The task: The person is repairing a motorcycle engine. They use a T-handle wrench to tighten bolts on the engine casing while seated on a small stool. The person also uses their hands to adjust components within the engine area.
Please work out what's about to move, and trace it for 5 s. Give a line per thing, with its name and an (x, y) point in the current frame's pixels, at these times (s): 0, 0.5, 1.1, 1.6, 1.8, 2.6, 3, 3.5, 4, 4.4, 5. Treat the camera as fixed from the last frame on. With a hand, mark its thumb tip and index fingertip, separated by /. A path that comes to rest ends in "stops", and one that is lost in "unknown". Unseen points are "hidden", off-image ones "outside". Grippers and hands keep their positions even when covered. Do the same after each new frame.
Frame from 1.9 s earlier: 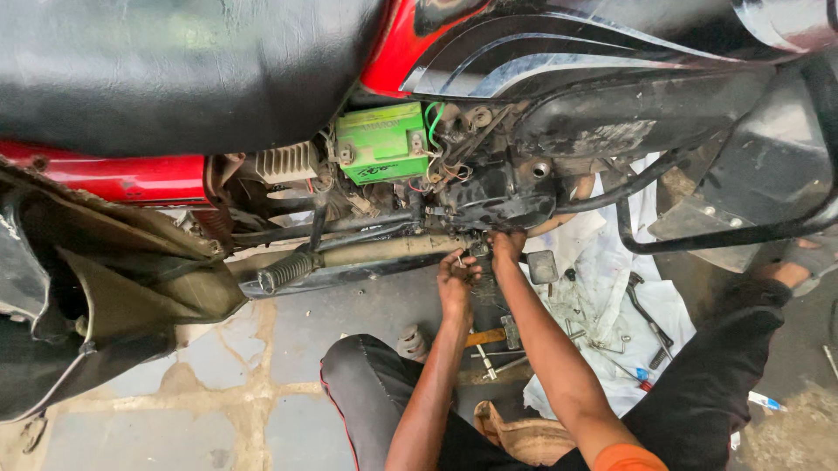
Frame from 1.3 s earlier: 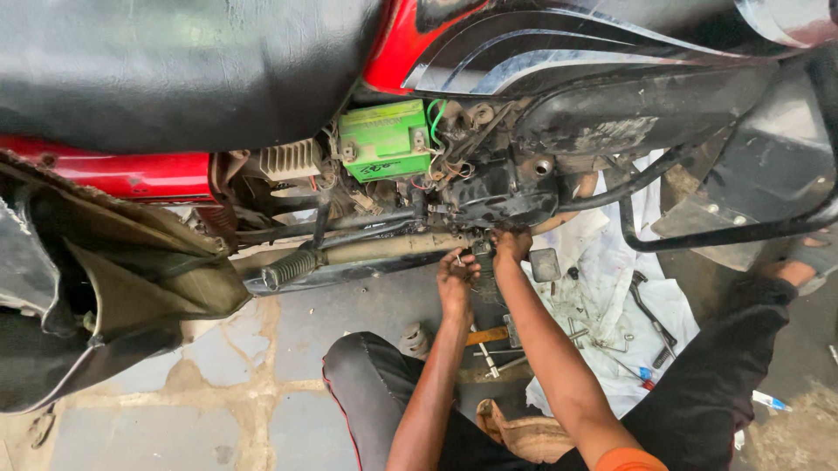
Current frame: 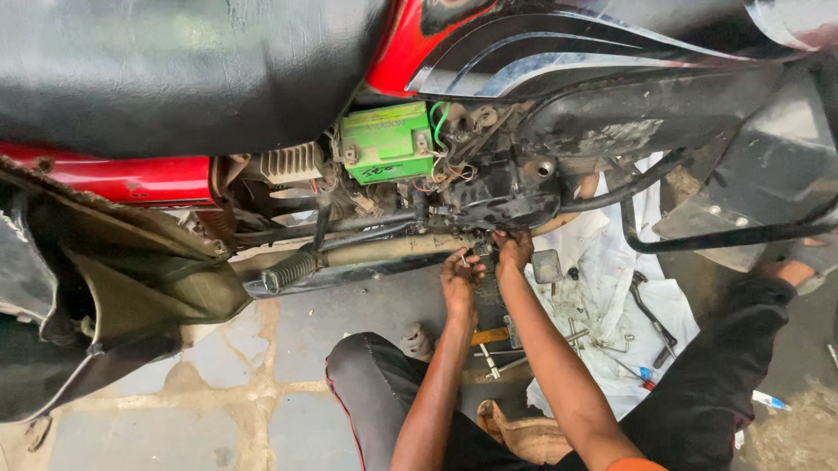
left hand: (465, 247)/(464, 236) (470, 247)/(469, 235) (463, 248)/(466, 236) (471, 251)/(470, 234) (467, 248)/(466, 234) (433, 223)/(437, 220) (443, 199)/(437, 195) (445, 190)/(448, 204) (449, 193)/(449, 199) stops
right hand: (499, 213)/(511, 200) (503, 216)/(504, 201) (482, 217)/(484, 210) (476, 209)/(477, 197) (479, 211)/(476, 204) (474, 250)/(471, 244) (450, 231)/(453, 221) (446, 216)/(445, 214) (452, 211)/(454, 210) stops

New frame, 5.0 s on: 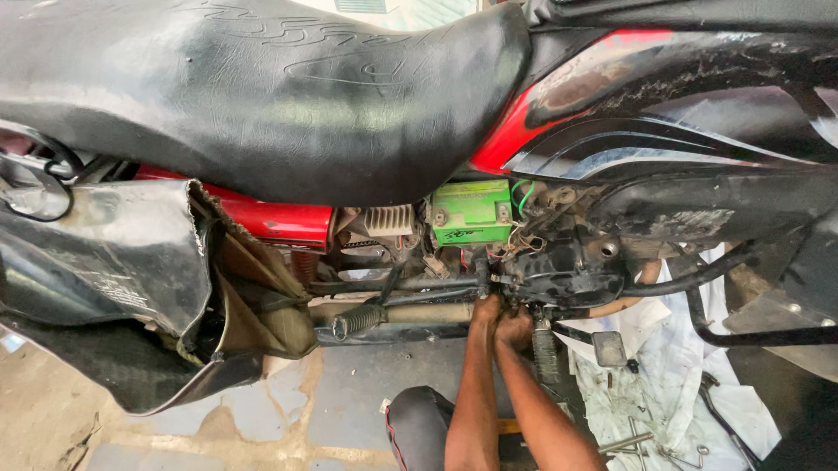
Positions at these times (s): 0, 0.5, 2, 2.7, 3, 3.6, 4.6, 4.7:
left hand: (511, 270)/(510, 269) (513, 272)/(511, 269) (512, 285)/(517, 275) (496, 334)/(498, 325) (487, 368)/(513, 340) (503, 349)/(500, 326) (501, 329)/(510, 313) (499, 328)/(509, 309)
right hand: (510, 282)/(513, 285) (512, 283)/(516, 286) (502, 302)/(509, 293) (566, 431)/(565, 424) (566, 361)/(565, 349) (544, 349)/(546, 344) (569, 302)/(557, 288) (563, 297)/(559, 276)

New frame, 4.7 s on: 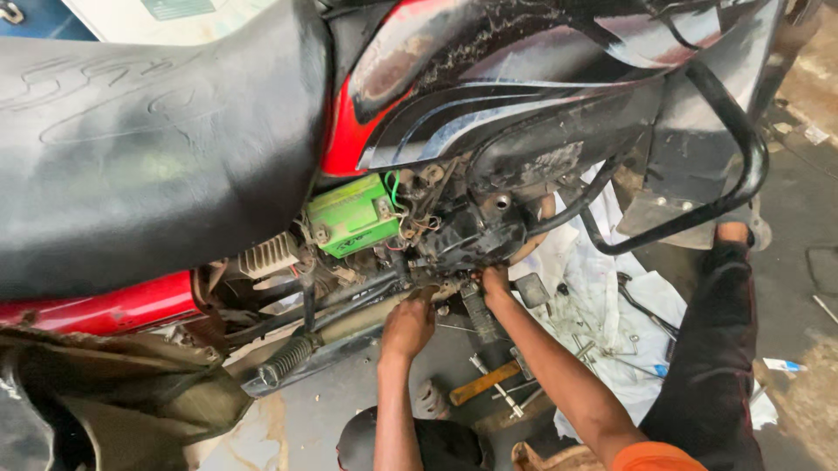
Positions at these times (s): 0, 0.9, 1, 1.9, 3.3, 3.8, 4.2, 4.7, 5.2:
steel T-handle wrench: (524, 385) (524, 385) (524, 385) (524, 385) (524, 385) (524, 385) (524, 385) (524, 385) (556, 373)
left hand: (429, 307)/(433, 286) (423, 313)/(421, 282) (423, 309)/(417, 279) (422, 311)/(418, 273) (414, 318)/(415, 271) (421, 315)/(420, 270) (417, 323)/(417, 280) (423, 311)/(419, 288) (471, 297)/(462, 277)
right hand: (478, 256)/(469, 238) (466, 260)/(462, 238) (466, 258)/(468, 236) (478, 253)/(477, 231) (481, 263)/(478, 244) (475, 253)/(476, 237) (473, 257)/(489, 242) (510, 350)/(512, 334) (585, 369)/(577, 357)

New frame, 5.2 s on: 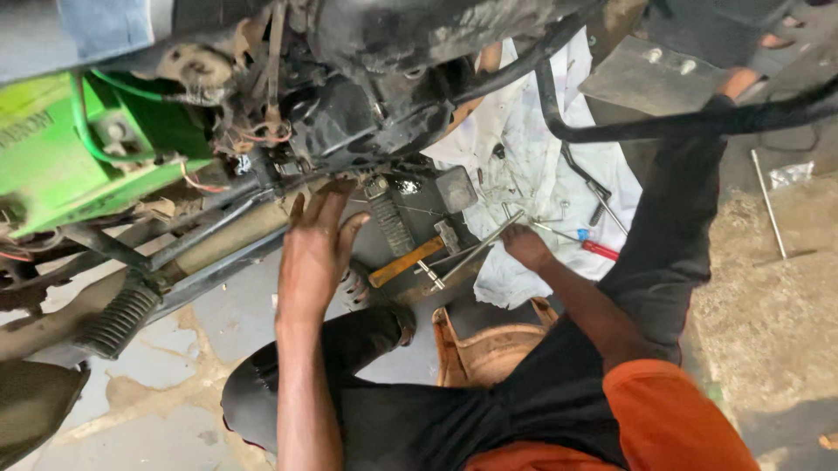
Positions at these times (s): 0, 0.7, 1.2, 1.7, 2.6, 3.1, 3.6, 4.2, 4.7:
steel T-handle wrench: (478, 247) (467, 265) (480, 271) (414, 217) (428, 185) (405, 154) (446, 196) (434, 187) (424, 188)
left hand: (365, 216)/(350, 185) (342, 188)/(331, 167) (411, 152)/(400, 141) (407, 172)/(421, 167) (433, 206)/(444, 180) (438, 202)/(454, 182) (451, 229)/(471, 206) (444, 229)/(452, 213) (436, 218)/(450, 208)
right hand: (509, 238)/(503, 225) (494, 256)/(490, 252) (520, 301)/(527, 290) (477, 322)/(492, 325) (446, 261)/(465, 276) (445, 241)/(449, 261) (473, 239)/(476, 265) (459, 286)/(452, 301) (462, 288)/(455, 302)

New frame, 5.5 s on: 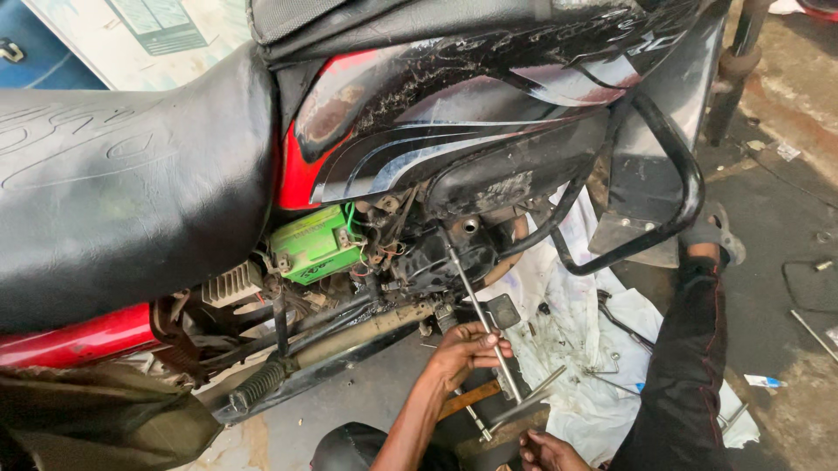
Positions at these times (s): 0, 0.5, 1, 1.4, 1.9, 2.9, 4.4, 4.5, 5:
steel T-handle wrench: (482, 314) (488, 328) (482, 314) (483, 316) (482, 311) (511, 341) (520, 323) stops
left hand: (495, 333)/(502, 331) (495, 341)/(498, 332) (494, 338)/(501, 322) (490, 335)/(498, 321) (495, 331)/(502, 319) (524, 354)/(528, 349) (549, 343)/(544, 351) (549, 343)/(547, 351) (528, 347)/(540, 359)
right hand: (525, 427)/(517, 440) (529, 422)/(520, 434) (527, 425)/(519, 436) (527, 425)/(519, 436) (526, 430)/(517, 442) (545, 442)/(531, 428) (569, 406)/(537, 443) (573, 410)/(539, 437) (595, 401)/(566, 402)

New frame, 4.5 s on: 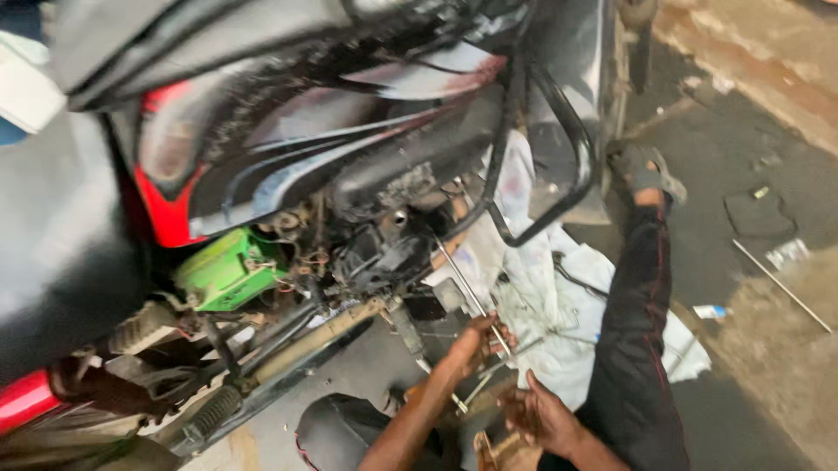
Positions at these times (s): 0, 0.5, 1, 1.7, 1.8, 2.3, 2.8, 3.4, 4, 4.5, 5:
left hand: (501, 314)/(502, 322) (482, 322)/(496, 331) (474, 322)/(476, 325) (499, 327)/(504, 321) (503, 326)/(504, 324) (501, 323)/(494, 327) (493, 314)/(498, 318) (500, 312)/(503, 316) stops
right hand: (531, 374)/(502, 405) (546, 364)/(520, 369) (538, 365)/(515, 372) (543, 369)/(524, 375) (541, 369)/(524, 374) (530, 380)/(516, 380) (508, 371)/(543, 344) (532, 378)/(525, 377) (525, 364)/(515, 371) (546, 359)/(521, 393) (502, 366)/(517, 340)

